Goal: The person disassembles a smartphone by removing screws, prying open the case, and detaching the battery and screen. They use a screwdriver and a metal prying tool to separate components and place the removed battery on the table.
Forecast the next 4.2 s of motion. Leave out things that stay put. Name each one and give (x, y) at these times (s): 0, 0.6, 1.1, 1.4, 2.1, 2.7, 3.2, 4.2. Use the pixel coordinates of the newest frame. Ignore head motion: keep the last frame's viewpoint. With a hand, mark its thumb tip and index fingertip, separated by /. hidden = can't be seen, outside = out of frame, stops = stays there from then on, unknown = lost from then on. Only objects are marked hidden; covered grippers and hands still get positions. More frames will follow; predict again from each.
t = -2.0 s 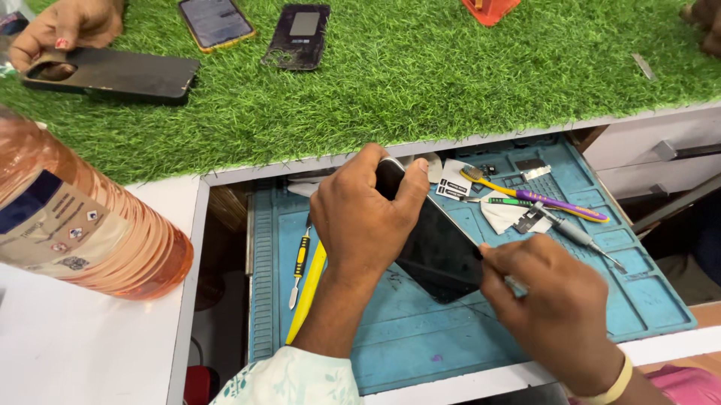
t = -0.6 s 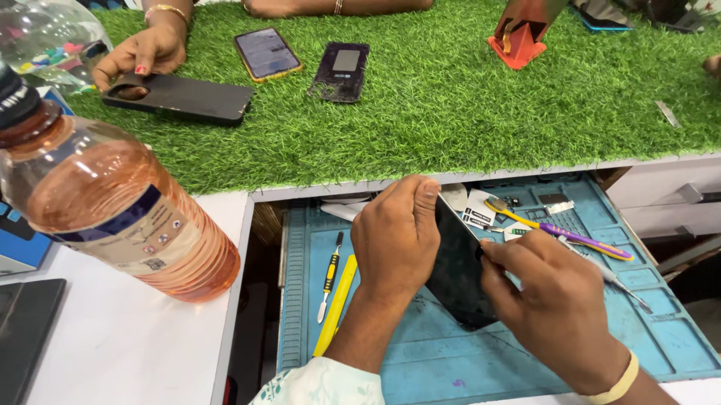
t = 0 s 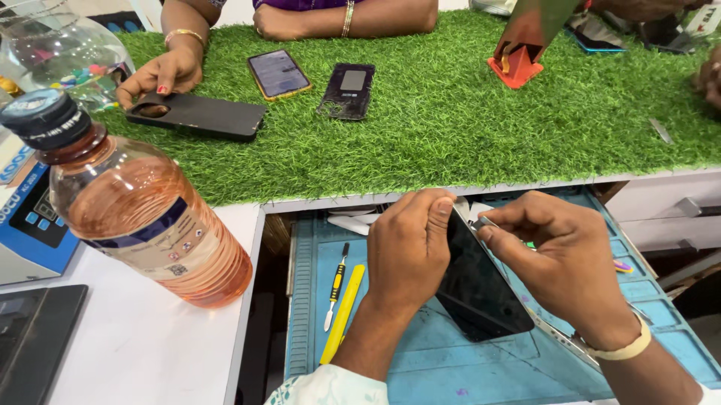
black-screen smartphone: (478, 281) (467, 286) (477, 279) (458, 253) (465, 261) (486, 238) (498, 243) (493, 248)
small metal prying blade: (481, 223) (459, 222) (472, 215) (506, 223) (514, 220) (532, 222) (605, 230) hidden
left hand: (447, 194)/(449, 196) (441, 195)/(440, 199) (449, 208)/(444, 201) (452, 212)/(439, 205) (494, 235)/(458, 218) (541, 249)/(448, 181) (533, 261)/(473, 183) (537, 256)/(487, 190)
right hand: (489, 234)/(491, 223) (463, 232)/(463, 220) (476, 228)/(478, 225) (513, 233)/(515, 225) (523, 234)/(537, 225) (537, 235)/(534, 228) (602, 230)/(604, 233) (503, 235)/(530, 248)

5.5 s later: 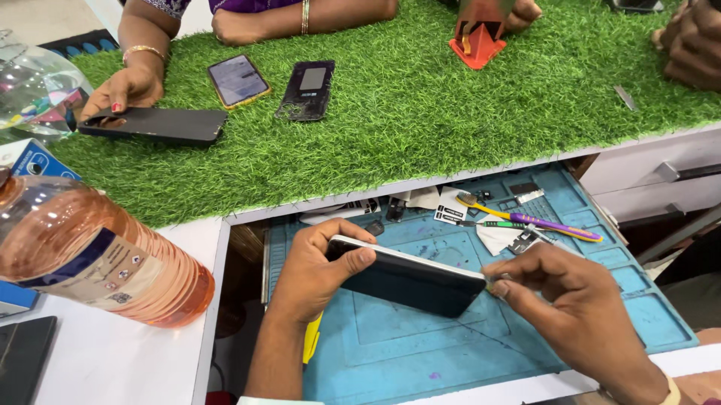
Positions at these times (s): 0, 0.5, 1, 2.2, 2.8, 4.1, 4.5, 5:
black-screen smartphone: (410, 280) (411, 294) (396, 317) (352, 319) (404, 301) (411, 271) (409, 270) (417, 268)
white and orange phone battery: hidden (414, 283) (414, 283) (383, 310) (483, 127) (483, 103) stops
small metal prying blade: (490, 286) (488, 319) (484, 263) hidden hidden (477, 291) (467, 282) (477, 264)
left hand: (375, 256)/(370, 246) (376, 230)/(368, 239) (349, 256)/(349, 262) (284, 246)/(286, 258) (337, 229)/(341, 251) (357, 191)/(354, 212) (358, 191)/(354, 211) (364, 194)/(358, 213)
right hand: (503, 292)/(501, 281) (496, 330)/(496, 316) (486, 276)/(475, 258) (407, 318)/(436, 294) (509, 135)/(522, 116) (481, 298)/(484, 291) (467, 294)/(469, 282) (481, 269)/(480, 255)

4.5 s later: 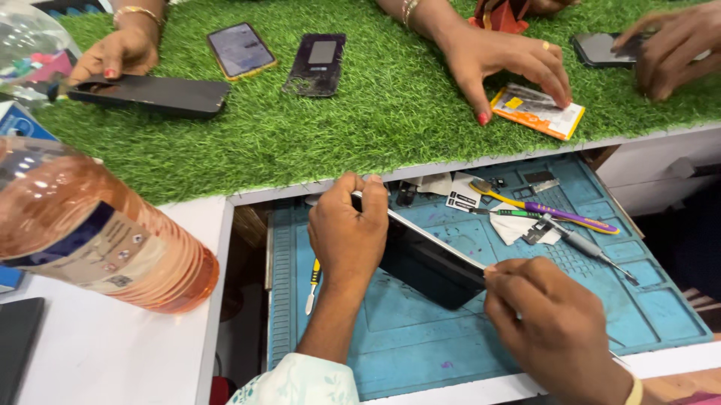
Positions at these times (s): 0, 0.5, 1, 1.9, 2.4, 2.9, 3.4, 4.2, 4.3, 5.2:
black-screen smartphone: (426, 259) (435, 257) (438, 258) (439, 281) (425, 255) (402, 265) (411, 285) (411, 267) (422, 269) (452, 264)
silver phone frame: hidden hidden hidden hidden hidden (402, 265) (411, 285) (413, 255) (425, 248) (462, 235)
small metal prying blade: (488, 273) (499, 255) hidden hidden hidden hidden hidden hidden hidden hidden
left hand: (375, 174)/(369, 195) (381, 178)/(372, 198) (379, 184)/(381, 197) (379, 192)/(393, 187) (353, 184)/(368, 198) (435, 292)/(422, 258) (445, 331)/(425, 270) (464, 305)/(380, 242) (471, 295)/(386, 241) (486, 301)/(406, 244)
right hand: (488, 285)/(490, 273) (503, 260)/(502, 246) (498, 259)/(484, 238) (393, 205)/(393, 194) (436, 284)/(402, 219) (429, 336)/(409, 228) (438, 372)/(425, 230) (478, 292)/(456, 226) (482, 292)/(452, 228) (517, 264)/(483, 220)

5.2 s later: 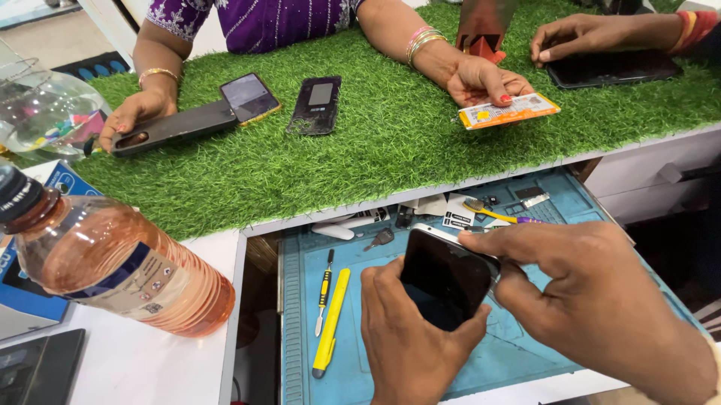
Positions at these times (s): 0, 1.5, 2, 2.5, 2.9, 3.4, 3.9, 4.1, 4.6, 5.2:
black-screen smartphone: (446, 277) (469, 316) (450, 300) (427, 292) (419, 297) (434, 304) (438, 304) (439, 308) (447, 297) (448, 286)
silver phone frame: (453, 250) (469, 316) (450, 300) (427, 292) (419, 297) (434, 301) (438, 302) (439, 306) (448, 295) (448, 284)
left hand: (483, 311)/(403, 261) (453, 342)/(482, 269) (464, 298)/(459, 279) (449, 292)/(447, 274) (447, 298)/(437, 278) (460, 301)/(453, 291) (464, 303)/(451, 303) (463, 307)/(453, 308) (463, 294)/(453, 291) (463, 277)/(434, 267)
right hand: (503, 273)/(469, 235) (474, 222)/(456, 215) (461, 265)/(467, 231) (450, 304)/(458, 252) (455, 299)/(464, 262) (472, 305)/(479, 280) (450, 306)/(488, 265) (451, 310)/(487, 276) (452, 294)/(484, 255) (457, 274)/(484, 233)

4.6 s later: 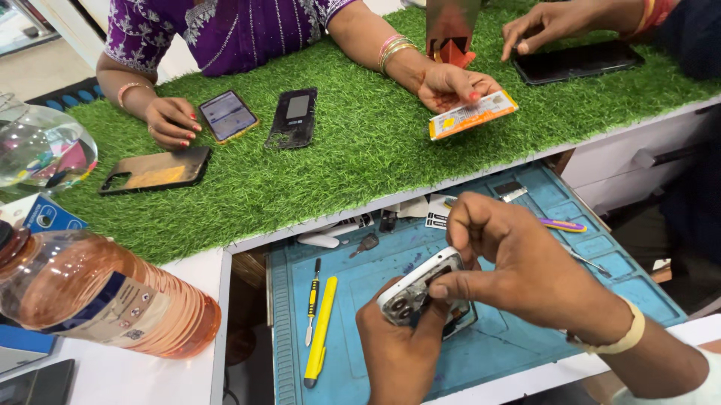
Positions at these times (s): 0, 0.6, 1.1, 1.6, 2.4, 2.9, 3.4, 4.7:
black-screen smartphone: (430, 297) (430, 286) (432, 289) (433, 288) (431, 289) (424, 297) (396, 288) (387, 326)
silver phone frame: (430, 295) (430, 284) (432, 286) (433, 286) (430, 289) (424, 297) (417, 289) (475, 107)
left hand: (446, 292)/(438, 291) (445, 275)/(416, 268) (447, 276)/(420, 290) (451, 274)/(418, 294) (446, 272)/(428, 270) (448, 288)/(432, 257) (340, 254)/(391, 231) (296, 322)/(346, 272)
right hand: (432, 294)/(461, 253) (437, 274)/(460, 232) (436, 271)/(472, 245) (438, 272)/(499, 250) (443, 264)/(453, 240) (431, 278)/(420, 234) (419, 262)/(393, 231) (437, 118)/(421, 112)

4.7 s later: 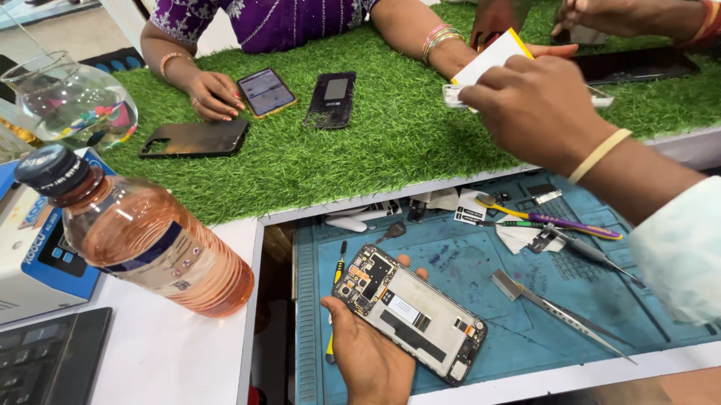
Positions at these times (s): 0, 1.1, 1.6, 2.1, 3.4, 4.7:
black-screen smartphone: (410, 313) (449, 330) (453, 333) (447, 331) (418, 311) (478, 265)
silver phone frame: (527, 99) (475, 132) stops
left hand: (320, 299)/(372, 256) (366, 285)/(410, 240) (377, 272)/(424, 236) (373, 269)/(416, 238) (333, 261)/(417, 248) (516, 327)/(454, 210)
right hand: (482, 109)/(466, 101) (448, 303)/(451, 286) (462, 316)/(447, 300) (442, 304)/(441, 289) (488, 367)/(483, 353) (514, 228)/(474, 225)

